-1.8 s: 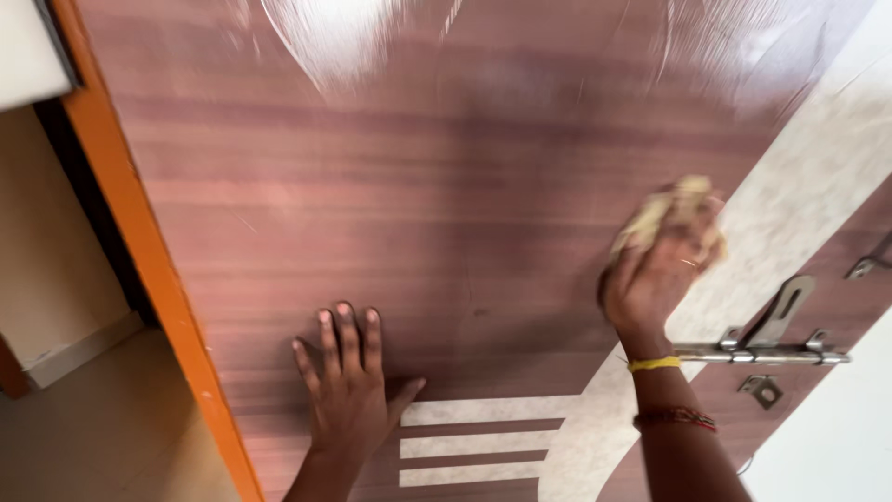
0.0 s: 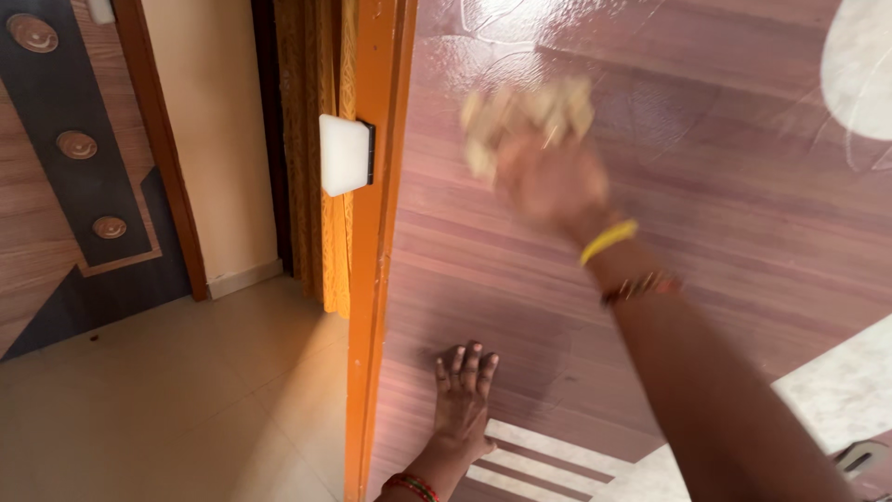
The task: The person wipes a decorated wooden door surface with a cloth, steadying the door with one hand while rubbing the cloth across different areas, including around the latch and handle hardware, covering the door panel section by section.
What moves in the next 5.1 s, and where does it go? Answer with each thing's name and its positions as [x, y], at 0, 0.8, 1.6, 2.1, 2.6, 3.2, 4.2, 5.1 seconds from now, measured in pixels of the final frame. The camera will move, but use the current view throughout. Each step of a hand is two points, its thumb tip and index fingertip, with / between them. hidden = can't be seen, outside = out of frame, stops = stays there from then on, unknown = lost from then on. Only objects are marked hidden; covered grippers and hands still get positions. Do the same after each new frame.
pale yellow cloth: [524, 125] [450, 296] outside outside outside outside outside outside
left hand: [493, 449]/[491, 354] [415, 273]/[381, 212] [515, 163]/[479, 94] [520, 166]/[485, 98] [514, 164]/[482, 97] [514, 163]/[482, 95] [514, 165]/[493, 99] [584, 120]/[513, 53]
right hand: [507, 173]/[502, 148] [430, 334]/[420, 304] outside [440, 9]/outside outside outside outside outside

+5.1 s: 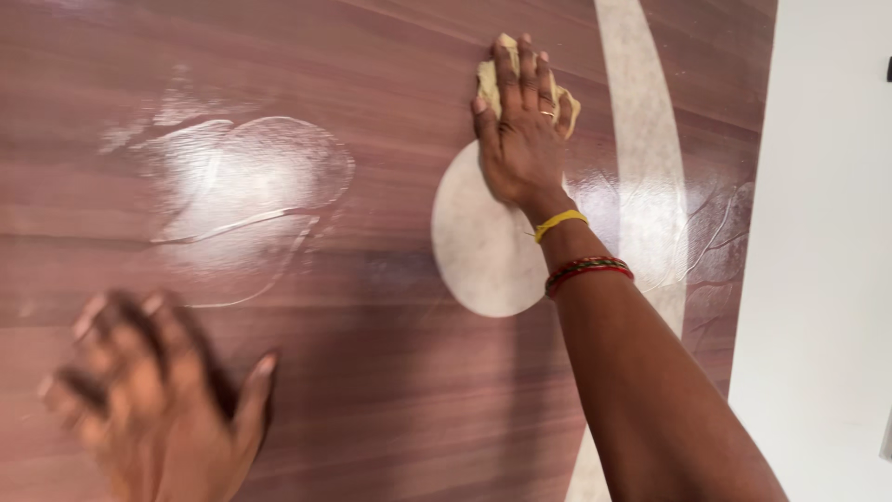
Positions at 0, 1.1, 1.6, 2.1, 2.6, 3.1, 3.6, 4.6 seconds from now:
pale yellow cloth: [524, 89] [696, 109] [737, 163] [646, 153] [715, 210] [612, 217] [726, 249] [680, 288]
left hand: [263, 358]/[151, 303] [594, 200]/[572, 127] [592, 199]/[569, 127] [576, 190]/[577, 132] [566, 190]/[580, 131] [579, 187]/[583, 128] [569, 187]/[582, 131] [585, 194]/[582, 139]
right hand: [479, 99]/[500, 42] [668, 104]/[688, 64] [715, 145]/[741, 122] [610, 153]/[638, 110] [693, 200]/[714, 169] [579, 238]/[609, 188] [708, 238]/[730, 208] [648, 294]/[672, 256]

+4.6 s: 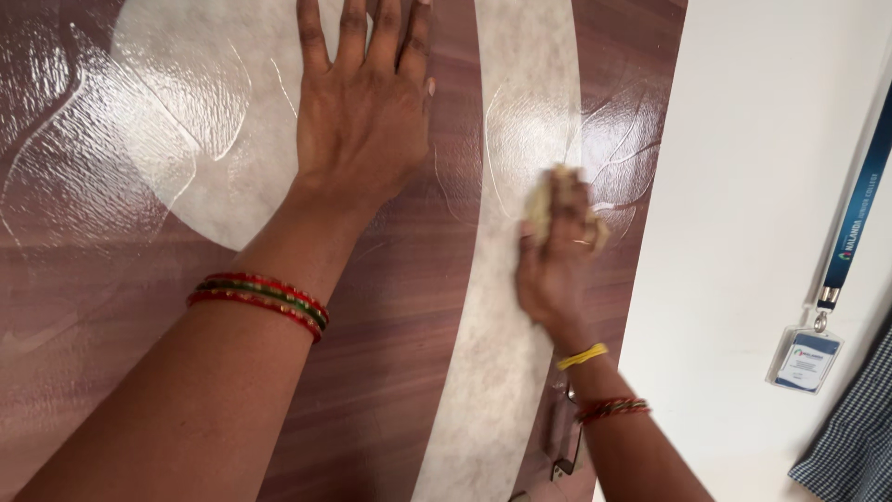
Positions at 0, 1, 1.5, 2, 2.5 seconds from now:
pale yellow cloth: [563, 212] [577, 277] [582, 339] [533, 351] [616, 368]
left hand: [430, 82]/outside [480, 290]/[485, 226] stops
right hand: [527, 220]/[557, 173] [552, 289]/[575, 245] [562, 326]/[600, 298] [502, 364]/[525, 318] [600, 381]/[625, 337]

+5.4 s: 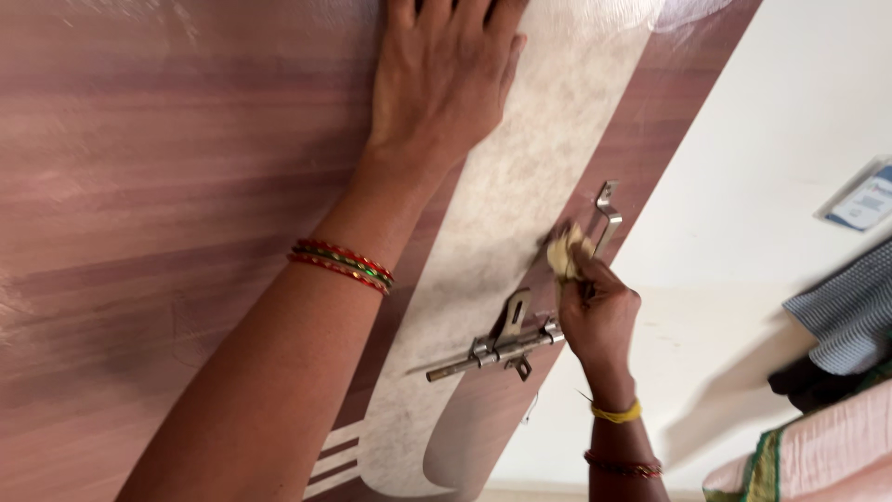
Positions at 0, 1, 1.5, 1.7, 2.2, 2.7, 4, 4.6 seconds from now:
pale yellow cloth: [569, 254] outside outside outside outside [387, 77] outside hidden
left hand: [522, 38]/outside [522, 35]/outside [505, 50]/outside [557, 60]/outside [564, 103]/outside outside unknown
right hand: [575, 278]/[576, 249] [622, 12]/outside outside outside outside [331, 188]/[315, 108] [12, 299]/outside unknown

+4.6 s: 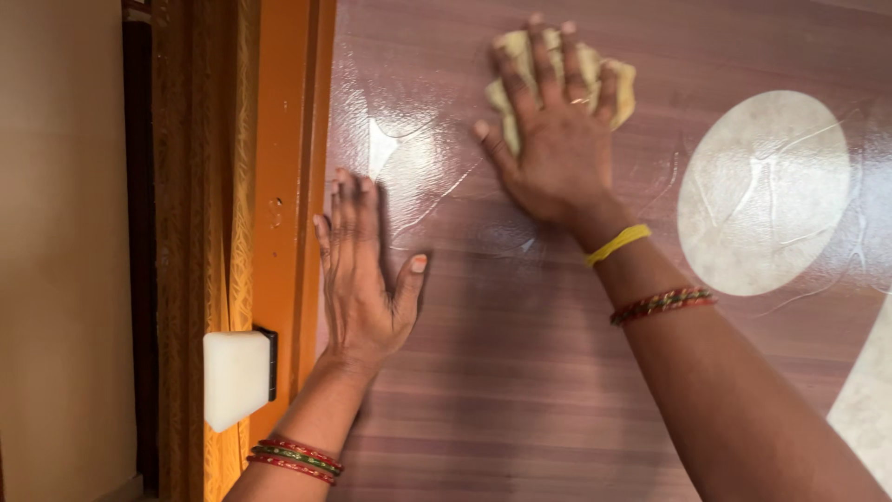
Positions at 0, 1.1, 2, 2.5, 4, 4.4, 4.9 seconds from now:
pale yellow cloth: [560, 84] [432, 227] outside outside [827, 67] outside outside
left hand: [420, 250]/[365, 178] [430, 304]/[338, 203] [472, 287]/[421, 204] [466, 283]/[410, 197] [727, 145]/[726, 70] [806, 129]/[789, 49] [812, 125]/[793, 47]
right hand: [472, 122]/[499, 36] [408, 296]/[377, 249] outside outside [772, 95]/[787, 22] outside outside

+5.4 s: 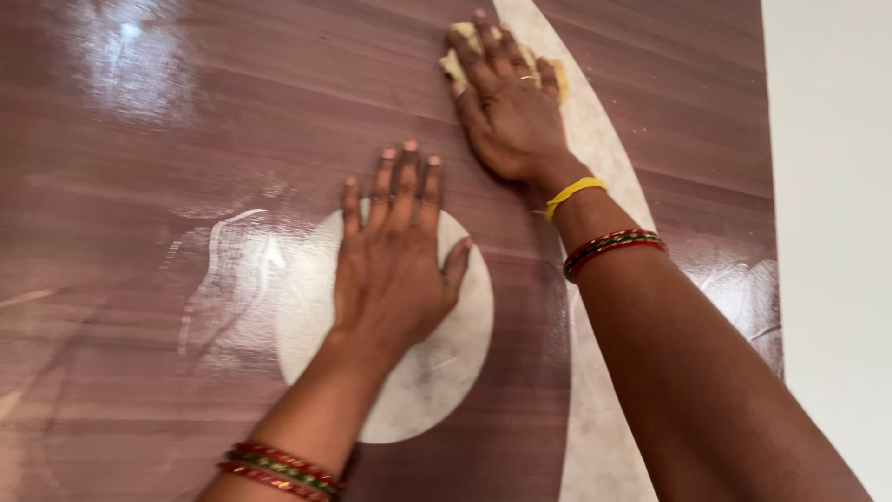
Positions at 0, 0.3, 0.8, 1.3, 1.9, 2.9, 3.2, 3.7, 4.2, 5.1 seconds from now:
pale yellow cloth: [500, 64] [595, 77] [756, 165] [697, 171] [700, 196] [564, 267] [719, 293] [666, 303] [546, 301] [454, 247]
left hand: [466, 238]/[429, 158] [460, 237]/[422, 156] [459, 232]/[423, 157] [460, 235]/[425, 158] [456, 234]/[422, 157] [452, 227]/[426, 156] [453, 225]/[425, 153] [465, 230]/[431, 154] [456, 257]/[436, 178] [234, 261]/[206, 169]
right hand: [457, 92]/[456, 32] [545, 82]/[552, 29] [724, 146]/[747, 112] [645, 153]/[665, 122] [673, 181]/[691, 142] [535, 284]/[532, 221] [701, 288]/[706, 243] [625, 291]/[660, 247] [515, 325]/[502, 268] [404, 253]/[436, 193]

